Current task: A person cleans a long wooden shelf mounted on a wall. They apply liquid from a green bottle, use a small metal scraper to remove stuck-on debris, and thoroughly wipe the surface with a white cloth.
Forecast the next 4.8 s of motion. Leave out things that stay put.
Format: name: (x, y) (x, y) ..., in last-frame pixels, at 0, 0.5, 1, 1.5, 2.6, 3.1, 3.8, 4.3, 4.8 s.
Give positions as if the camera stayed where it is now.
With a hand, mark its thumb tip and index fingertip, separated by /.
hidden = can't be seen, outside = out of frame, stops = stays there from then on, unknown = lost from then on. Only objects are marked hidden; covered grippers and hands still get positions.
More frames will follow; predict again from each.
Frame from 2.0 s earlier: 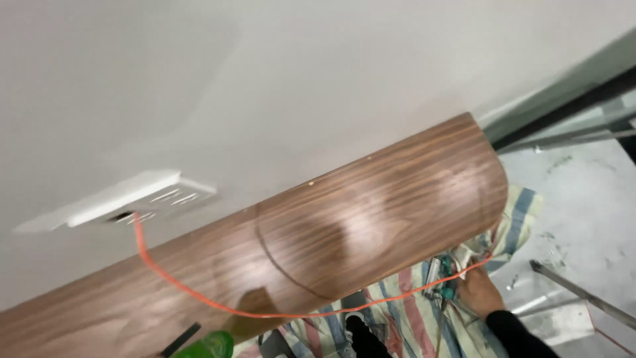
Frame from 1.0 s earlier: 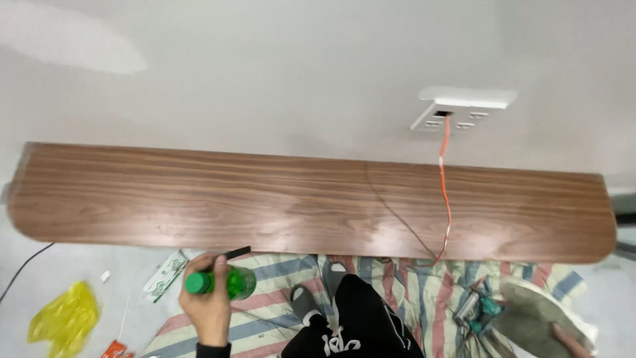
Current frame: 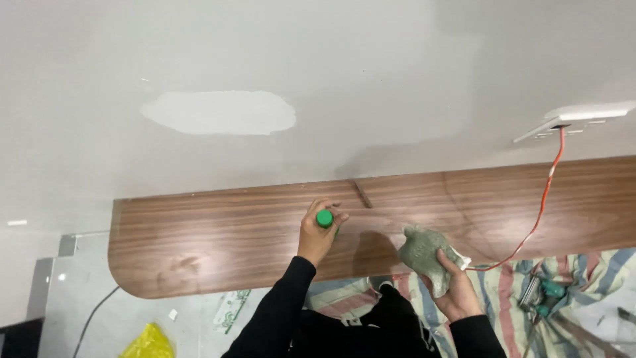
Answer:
green plastic bottle: (326, 223) (323, 232) (245, 261) (147, 268) (199, 270) (151, 273) (103, 267) (107, 252) (108, 252)
white cloth with dirty gray side: (429, 255) (388, 257) (390, 263) (364, 259) (284, 271) (290, 268) (295, 258) (299, 257) (304, 257)
left hand: (347, 215)/(341, 204) (326, 251)/(322, 214) (260, 257)/(242, 239) (169, 256)/(138, 259) (211, 254)/(198, 251) (176, 252)/(171, 255) (120, 282)/(103, 255) (117, 265)/(96, 244) (116, 265)/(98, 244)
right hand: (436, 250)/(431, 246) (397, 261)/(393, 248) (396, 265)/(390, 254) (366, 258)/(361, 252) (274, 268)/(288, 258) (282, 264)/(295, 256) (289, 253)/(300, 248) (294, 251)/(305, 248) (298, 250)/(307, 247)

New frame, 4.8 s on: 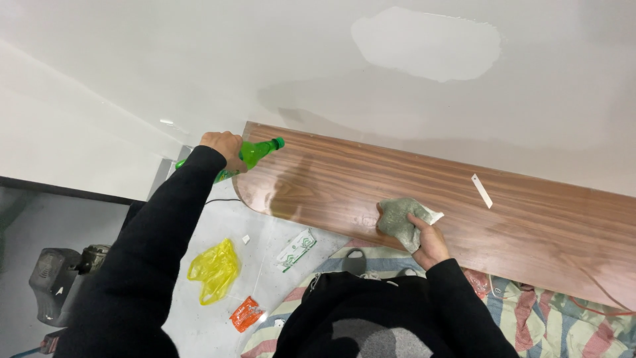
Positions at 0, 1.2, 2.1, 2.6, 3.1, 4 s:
green plastic bottle: (241, 157) (365, 189) (375, 169) (361, 157) (335, 129) (598, 254)
white cloth with dirty gray side: (405, 221) (421, 214) stops
left hand: (246, 170)/(235, 149) (324, 146)/(330, 119) (278, 187)/(290, 191) (292, 314)/(295, 337) (294, 269)/(296, 280) (394, 222)/(387, 213)
right hand: (406, 211)/(410, 213) (349, 231)/(363, 193) (377, 206)/(396, 164) (376, 182)/(382, 147) (350, 160)/(355, 114) (576, 282)/(616, 253)

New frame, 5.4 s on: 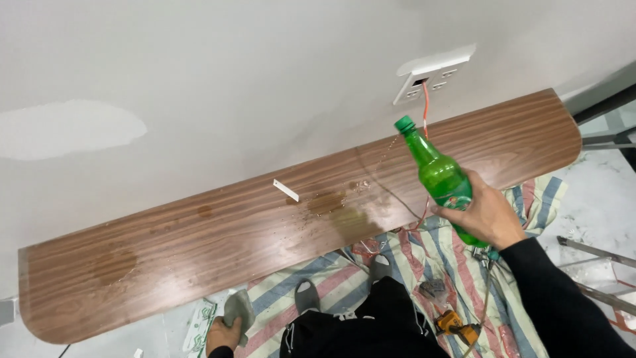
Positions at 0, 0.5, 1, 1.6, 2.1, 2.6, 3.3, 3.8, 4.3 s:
green plastic bottle: (442, 181) (580, 150) (593, 141) (608, 128) (617, 112) (446, 154) (253, 179) (269, 178) (269, 178)
white cloth with dirty gray side: (238, 312) (289, 282) (342, 250) (391, 213) (406, 236) (359, 265) outside (93, 324) (96, 295)
right hand: (435, 211)/(462, 169) (578, 167)/(613, 138) (599, 156)/(626, 133) (624, 145)/outside (616, 128)/outside (442, 181)/(454, 144) (233, 206)/(249, 173) (167, 249)/(164, 266) (130, 257)/(121, 276)

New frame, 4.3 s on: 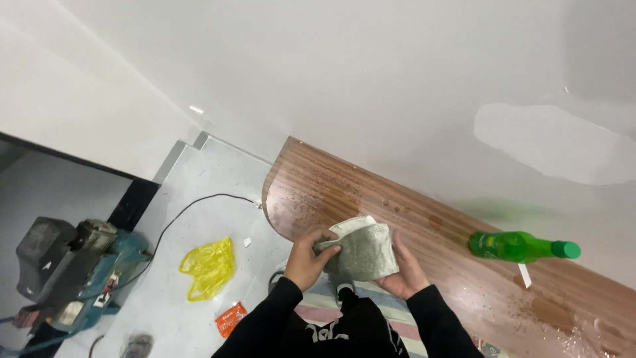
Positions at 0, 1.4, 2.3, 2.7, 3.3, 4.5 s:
white cloth with dirty gray side: (360, 250) (225, 268) (260, 290) (420, 246) (270, 190) (267, 192)
left hand: (338, 247)/(335, 240) (214, 247)/(230, 218) (248, 245)/(259, 246) (249, 233)/(256, 228) (239, 222)/(245, 222) (239, 197)/(255, 196)
right hand: (390, 235)/(362, 236) (233, 268)/(239, 253) (289, 293)/(279, 275) (389, 254)/(410, 240) (260, 205)/(264, 182) (250, 198)/(260, 176)

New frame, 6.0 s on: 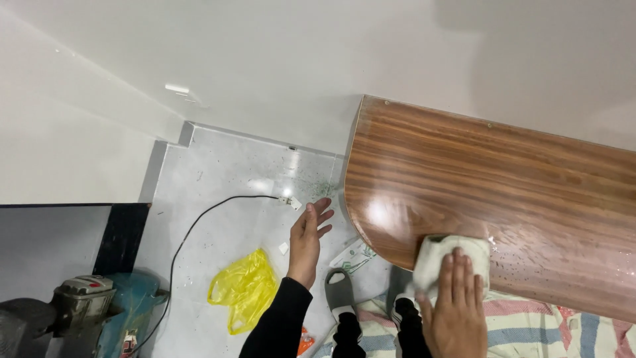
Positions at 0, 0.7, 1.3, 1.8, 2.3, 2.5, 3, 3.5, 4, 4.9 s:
white cloth with dirty gray side: (452, 266) (365, 225) (393, 257) (413, 267) (407, 271) (356, 240) (466, 227) (438, 176) (438, 156) (376, 144)
left hand: (307, 204)/(325, 199) (306, 206)/(331, 200) (310, 227)/(330, 223) (311, 206)/(333, 204) (301, 203)/(331, 197) (306, 205)/(335, 199) (302, 220)/(329, 215) (305, 210)/(332, 205) (344, 196)/(333, 178) (366, 135)/(353, 120)
right hand: (404, 291)/(435, 252) (346, 252)/(343, 218) (386, 271)/(382, 253) (404, 269)/(399, 265) (397, 284)/(396, 277) (353, 251)/(355, 247) (451, 224)/(451, 214) (409, 183)/(414, 161) (426, 174)/(410, 136) (382, 141)/(379, 114)

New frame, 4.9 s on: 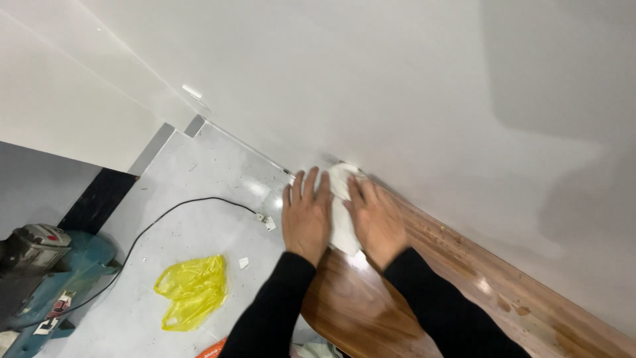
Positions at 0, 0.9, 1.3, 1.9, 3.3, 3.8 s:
white cloth with dirty gray side: (343, 209) (348, 212) (341, 203) (373, 220) (326, 298) (318, 281)
left hand: (335, 199)/(330, 180) (308, 193)/(294, 183) (292, 193)/(294, 185) (289, 194)/(297, 182) (230, 216)/(266, 192) (244, 226)/(269, 219)
right hand: (349, 208)/(355, 183) (360, 205)/(362, 191) (354, 197)/(356, 185) (373, 207)/(377, 198) (340, 282)/(334, 265) (329, 265)/(325, 251)

